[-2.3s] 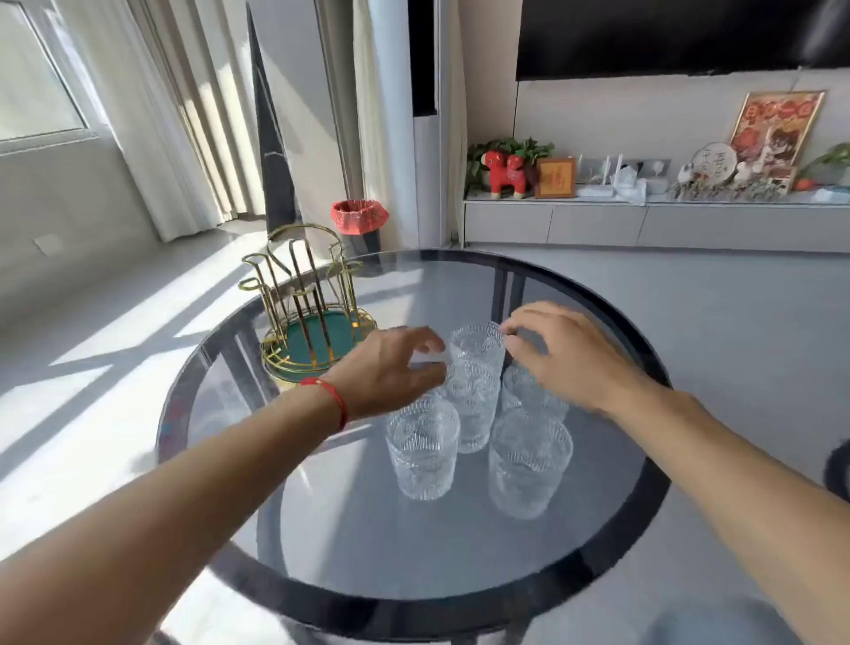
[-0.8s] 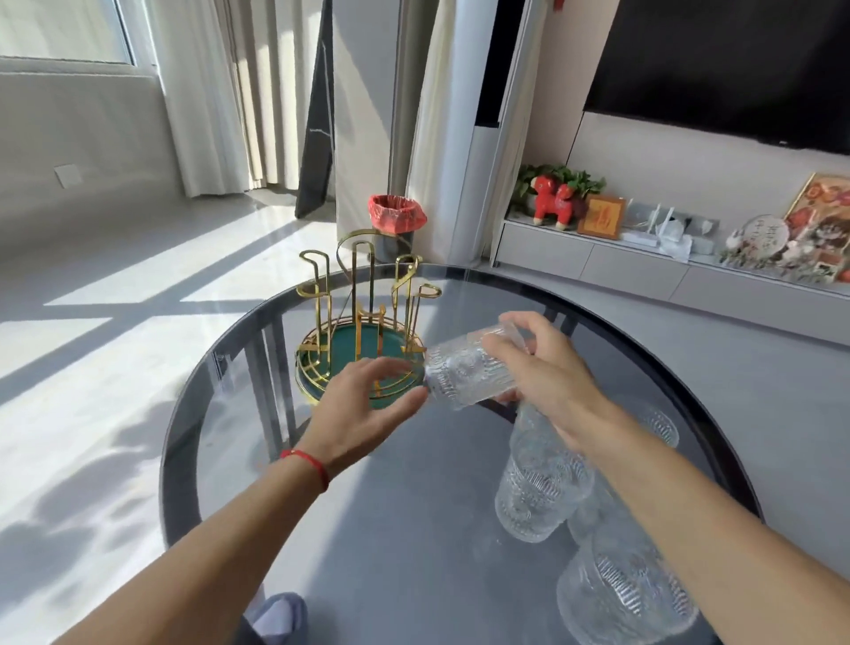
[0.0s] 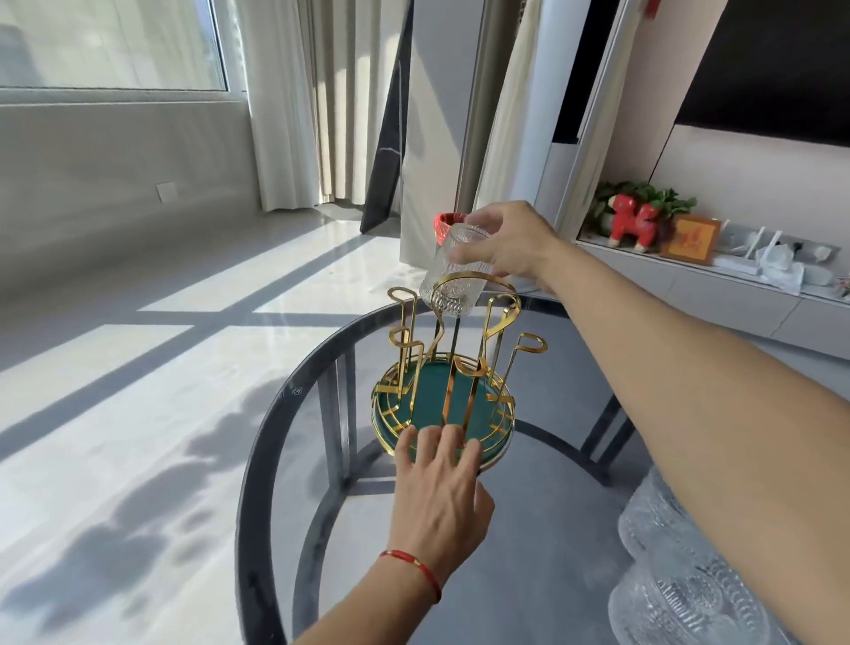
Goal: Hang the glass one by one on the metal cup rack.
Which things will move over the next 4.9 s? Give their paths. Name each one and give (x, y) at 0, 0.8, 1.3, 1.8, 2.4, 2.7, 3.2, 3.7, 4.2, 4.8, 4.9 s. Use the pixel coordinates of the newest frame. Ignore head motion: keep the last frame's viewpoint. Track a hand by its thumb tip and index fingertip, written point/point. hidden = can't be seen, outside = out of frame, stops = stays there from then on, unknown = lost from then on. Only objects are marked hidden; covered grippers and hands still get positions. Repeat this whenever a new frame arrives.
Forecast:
clear ribbed glass tumbler: (456, 270) (445, 309) (444, 304) (447, 311) stops
clear ribbed glass tumbler: (684, 598) (684, 598) (684, 598) (684, 598) (684, 598) (651, 597) (562, 447) (561, 279) (503, 309) (496, 326) (497, 327)
left hand: (477, 492)/(466, 466) (473, 492)/(466, 462) (471, 490)/(466, 463) (469, 485)/(463, 460) outside/(673, 526) outside/(635, 518) (559, 479)/(515, 427) (491, 504)/(478, 463) (483, 504)/(476, 465) stops
right hand: (447, 257)/(465, 223) (451, 309)/(429, 270) (453, 300)/(440, 257) (476, 277)/(463, 261) (725, 498)/(691, 483) (753, 522)/(714, 508) (597, 417)/(572, 416) (563, 267)/(581, 219) (502, 314)/(508, 266) (498, 338)/(481, 293) (503, 336)/(484, 287)

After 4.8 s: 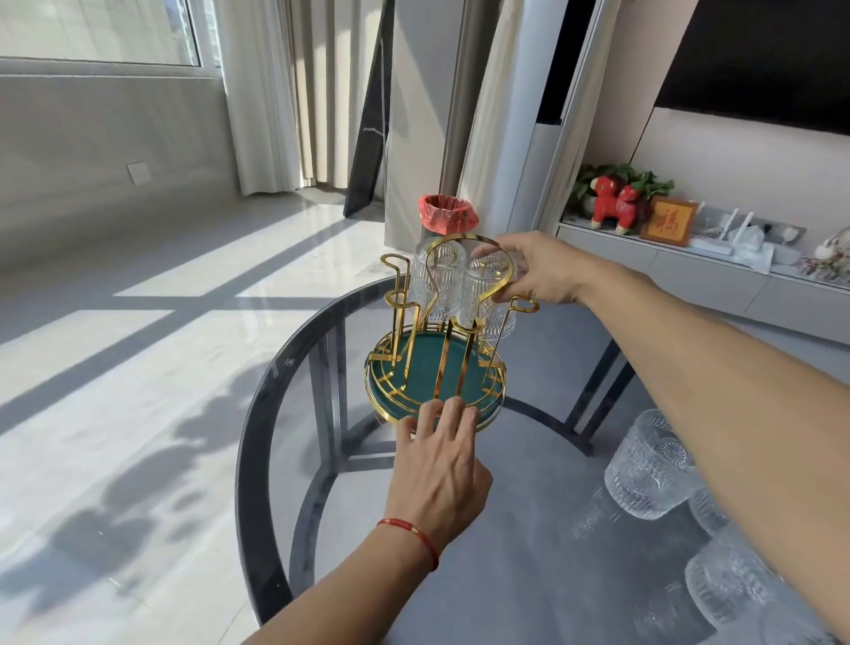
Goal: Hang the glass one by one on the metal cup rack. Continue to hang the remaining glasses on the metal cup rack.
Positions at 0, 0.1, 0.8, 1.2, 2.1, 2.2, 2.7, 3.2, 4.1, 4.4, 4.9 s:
clear ribbed glass tumbler: outside outside outside outside (542, 408) (557, 397) (408, 202) (392, 264) (391, 291) stops
clear ribbed glass tumbler: (733, 581) (733, 581) (733, 581) (733, 581) (733, 581) (733, 581) (733, 581) (733, 581) (733, 581) (733, 581) (744, 565)
left hand: (475, 459)/(469, 424) (475, 458)/(469, 424) outside/(735, 583) outside/(769, 586) (503, 394)/(511, 395) (464, 382)/(481, 390) (456, 428)/(450, 402) (451, 427)/(444, 404) (445, 431)/(441, 405) (481, 471)/(481, 438) (660, 627)/(669, 572)
right hand: (489, 303)/(472, 260) (494, 302)/(476, 254) outside/(846, 516) outside (578, 394)/(588, 357) (584, 377)/(598, 336) (398, 164)/(418, 121) (367, 241)/(384, 203) (475, 368)/(453, 339) (761, 587)/(748, 544) (731, 585)/(788, 561)

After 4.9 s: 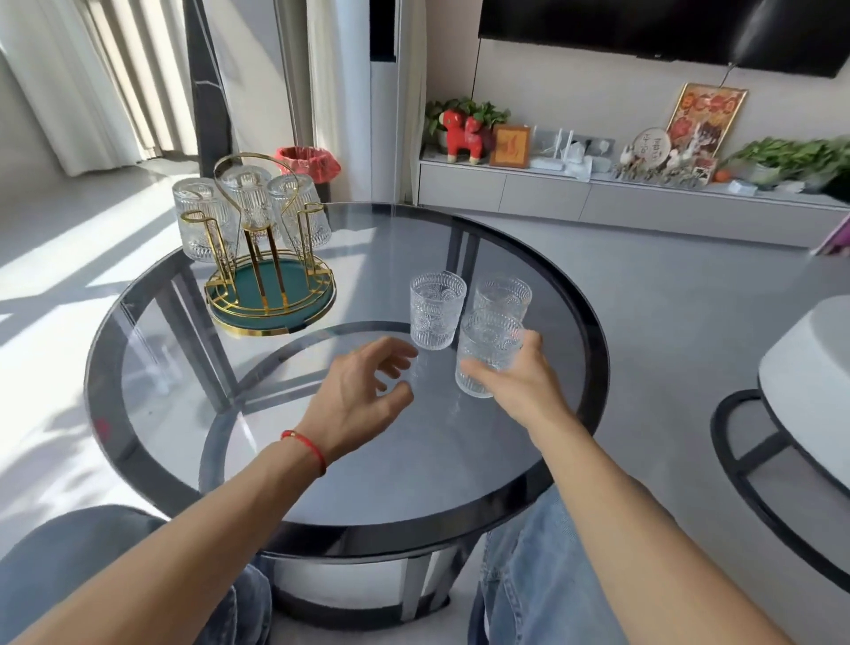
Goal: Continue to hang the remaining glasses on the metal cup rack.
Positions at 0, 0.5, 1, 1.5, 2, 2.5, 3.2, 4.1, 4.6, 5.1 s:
clear ribbed glass tumbler: (486, 352) (400, 368) (335, 290) (326, 187) (307, 232) stops
clear ribbed glass tumbler: (436, 310) (436, 310) (436, 310) (436, 310) (436, 310) (436, 310) (436, 310) (351, 312) (298, 274) (212, 188)
left hand: (405, 384)/(415, 355) (415, 372)/(392, 330) (295, 272)/(313, 277) (302, 338)/(292, 300) (305, 330)/(291, 320) (310, 334)/(294, 322) (450, 307)/(415, 255) (314, 315)/(339, 291) (267, 354)/(279, 317) (267, 340)/(280, 311)
right hand: (462, 357)/(507, 340) (382, 404)/(411, 340) (350, 287)/(360, 276) (318, 173)/(345, 132) (292, 221)/(307, 185) (321, 235)/(318, 202) (463, 311)/(448, 338) (381, 308)/(374, 307) (304, 269)/(322, 226) (182, 178)/(207, 138)

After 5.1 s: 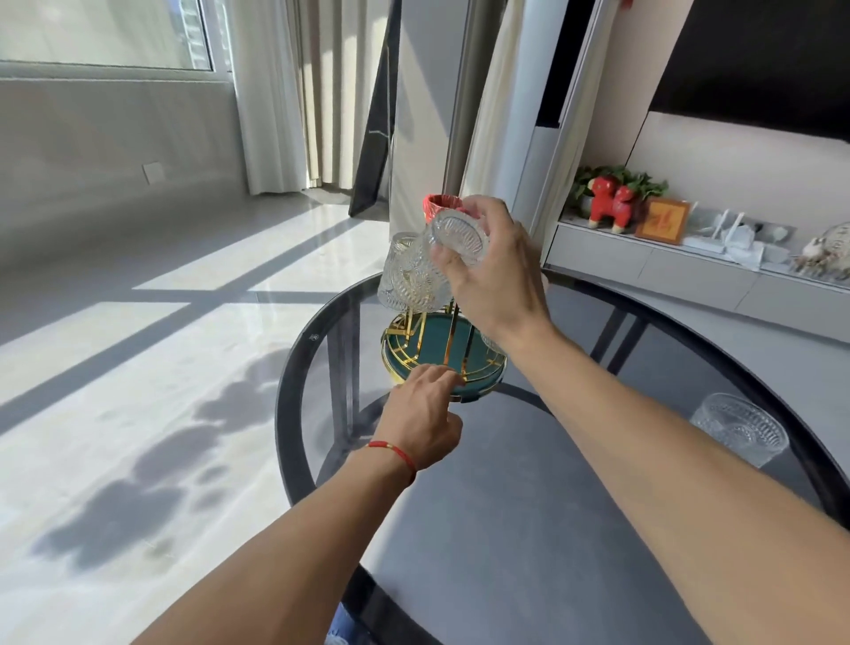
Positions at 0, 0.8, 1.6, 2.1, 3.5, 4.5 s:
clear ribbed glass tumbler: (445, 253) (411, 304) stops
clear ribbed glass tumbler: (737, 431) (737, 431) (719, 441) (650, 450) (486, 289) (465, 325)
left hand: (446, 410)/(460, 380) (447, 408)/(459, 394) (531, 432)/(556, 423) (666, 479)/(618, 407) (448, 434)/(464, 413) (445, 430)/(464, 415)
right hand: (433, 244)/(460, 207) (414, 284)/(436, 263) (693, 449)/(755, 426) (631, 494)/(649, 417) (467, 279)/(487, 229) (475, 340)/(473, 296)

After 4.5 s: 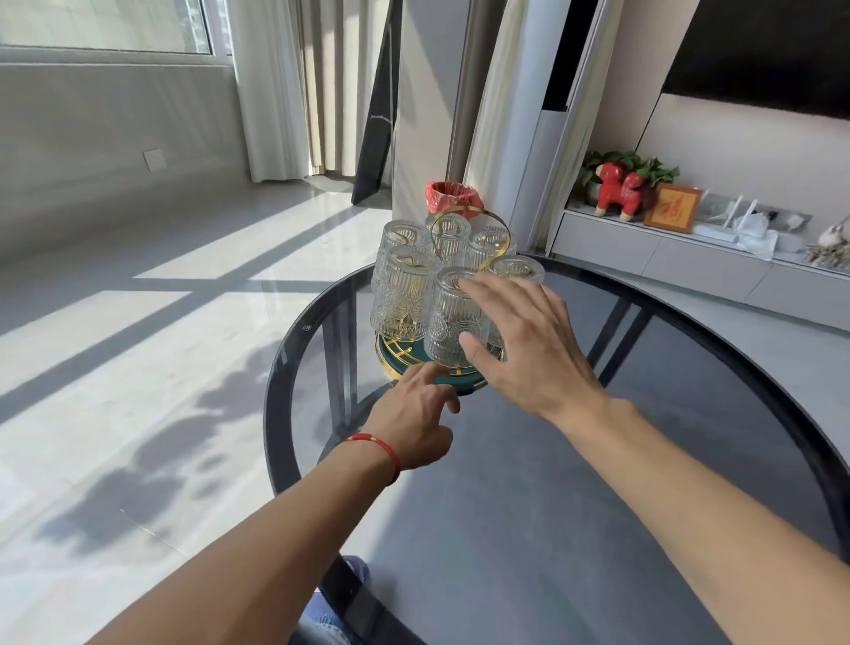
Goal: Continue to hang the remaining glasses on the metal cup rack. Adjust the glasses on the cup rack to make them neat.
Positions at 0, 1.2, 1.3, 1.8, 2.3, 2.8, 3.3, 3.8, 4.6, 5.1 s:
clear ribbed glass tumbler: (518, 275) (518, 275) (518, 275) (517, 301) (519, 301) (519, 301) (516, 282) stops
left hand: (437, 425)/(457, 409) (445, 444)/(458, 405) (445, 444)/(457, 406) (448, 442)/(458, 407) (449, 443)/(460, 408) (449, 444)/(460, 409) (446, 440)/(457, 408) (447, 441)/(458, 407) (441, 437)/(452, 405) (442, 437)/(455, 403)
right hand: (467, 333)/(466, 287) (490, 320)/(482, 279) (517, 305)/(508, 272) (534, 315)/(516, 259) (547, 319)/(528, 261) (545, 320)/(518, 260) (480, 349)/(450, 287) (481, 344)/(452, 283) (396, 305)/(394, 244) (400, 307)/(386, 250)

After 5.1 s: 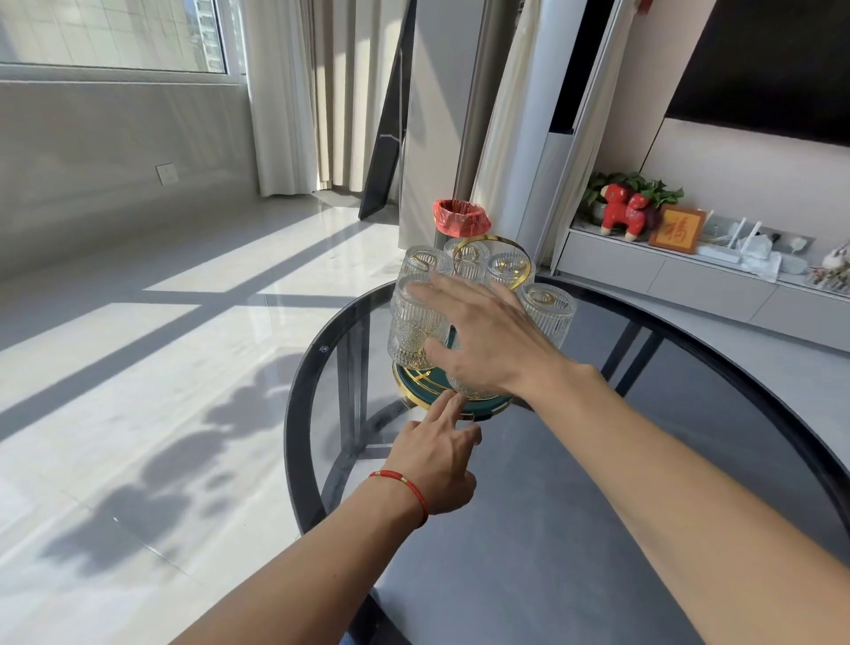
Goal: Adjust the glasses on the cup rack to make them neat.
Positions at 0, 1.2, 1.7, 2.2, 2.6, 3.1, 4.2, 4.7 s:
right hand: (425, 336)/(411, 279) (494, 275)/(474, 258) (585, 290)/(516, 252) (586, 293)/(526, 262) (587, 284)/(524, 250) (588, 278)/(520, 252) (480, 204)/(458, 248) (471, 202)/(455, 249)

